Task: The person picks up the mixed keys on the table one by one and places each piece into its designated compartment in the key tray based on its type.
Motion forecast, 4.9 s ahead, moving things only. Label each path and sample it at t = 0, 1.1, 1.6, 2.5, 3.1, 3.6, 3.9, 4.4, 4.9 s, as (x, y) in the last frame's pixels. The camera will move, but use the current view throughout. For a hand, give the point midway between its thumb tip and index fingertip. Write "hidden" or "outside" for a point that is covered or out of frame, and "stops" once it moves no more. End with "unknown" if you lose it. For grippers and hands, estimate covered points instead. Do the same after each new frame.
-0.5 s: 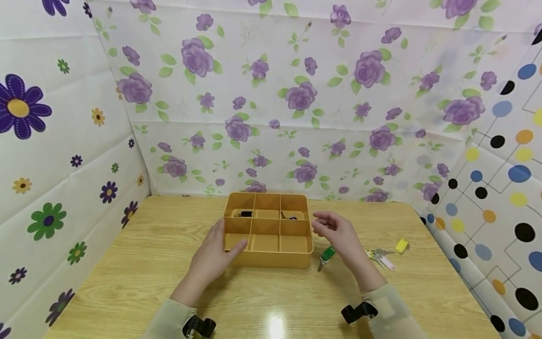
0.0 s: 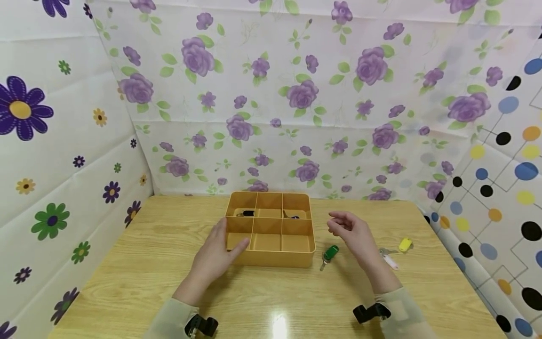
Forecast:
key with green tag: (329, 254) (329, 254) (329, 254) (327, 258) (329, 258) (329, 258) (332, 245) (330, 240) (329, 233)
right hand: (324, 216) (328, 231) (325, 239) (319, 248) (320, 253) (322, 249) (326, 238) (329, 229) (332, 223)

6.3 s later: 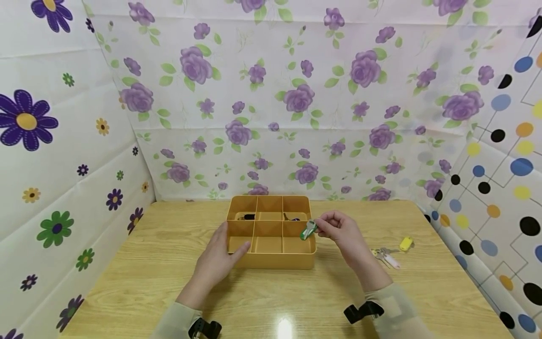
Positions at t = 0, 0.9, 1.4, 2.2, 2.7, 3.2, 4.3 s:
key with green tag: (309, 230) (298, 233) (298, 247) stops
right hand: (312, 220) (301, 222) (303, 219) (328, 219) (348, 219) (366, 225) (373, 247)

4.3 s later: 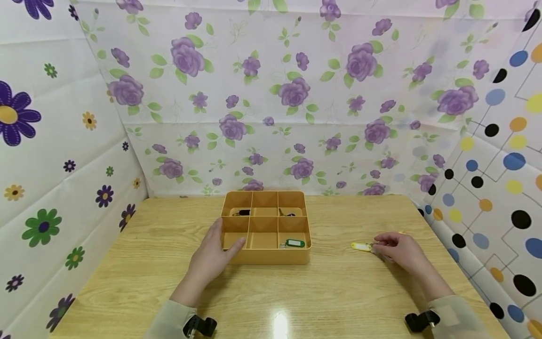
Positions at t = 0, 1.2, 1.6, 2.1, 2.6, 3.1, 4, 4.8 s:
key with yellow tag: (363, 247) (366, 246) (366, 244) (364, 242) (368, 242) (360, 230) (334, 221) (313, 219)
right hand: (367, 241) (366, 246) (368, 245) (367, 238) (363, 226) (358, 221) (338, 214) (317, 211)

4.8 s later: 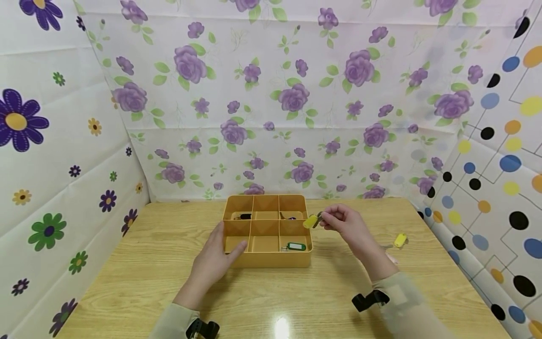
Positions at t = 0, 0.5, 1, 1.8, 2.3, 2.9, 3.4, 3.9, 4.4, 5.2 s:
key with yellow tag: (313, 221) (296, 220) (279, 224) (262, 233) (263, 233) (264, 235) (267, 248) stops
right hand: (318, 213) (302, 212) (285, 215) (267, 226) (267, 225) (266, 225) (265, 224) (266, 224) (278, 219) (308, 216)

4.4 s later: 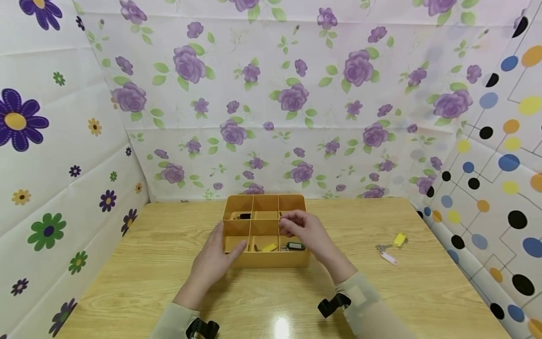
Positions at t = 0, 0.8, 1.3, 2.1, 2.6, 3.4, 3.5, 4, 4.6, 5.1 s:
right hand: (278, 219) (308, 216) (322, 214) (344, 212) (358, 213) (376, 217) (378, 217) (386, 220) (393, 224) (395, 227)

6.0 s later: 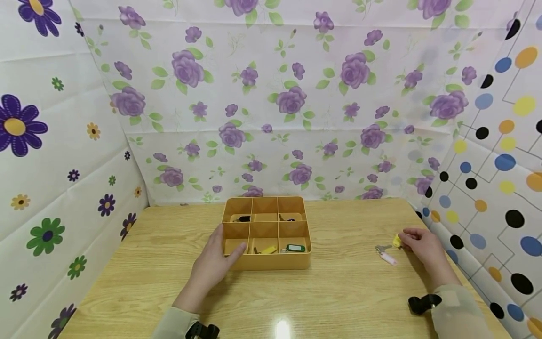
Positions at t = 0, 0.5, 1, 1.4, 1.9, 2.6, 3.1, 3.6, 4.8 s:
key with yellow tag: (396, 242) (395, 241) (393, 241) (392, 241) (392, 240) (392, 235) (393, 233) (389, 229) (368, 217)
right hand: (396, 230) (394, 233) (392, 236) (392, 236) (394, 234) (394, 231) (397, 227) (390, 224) (371, 213)

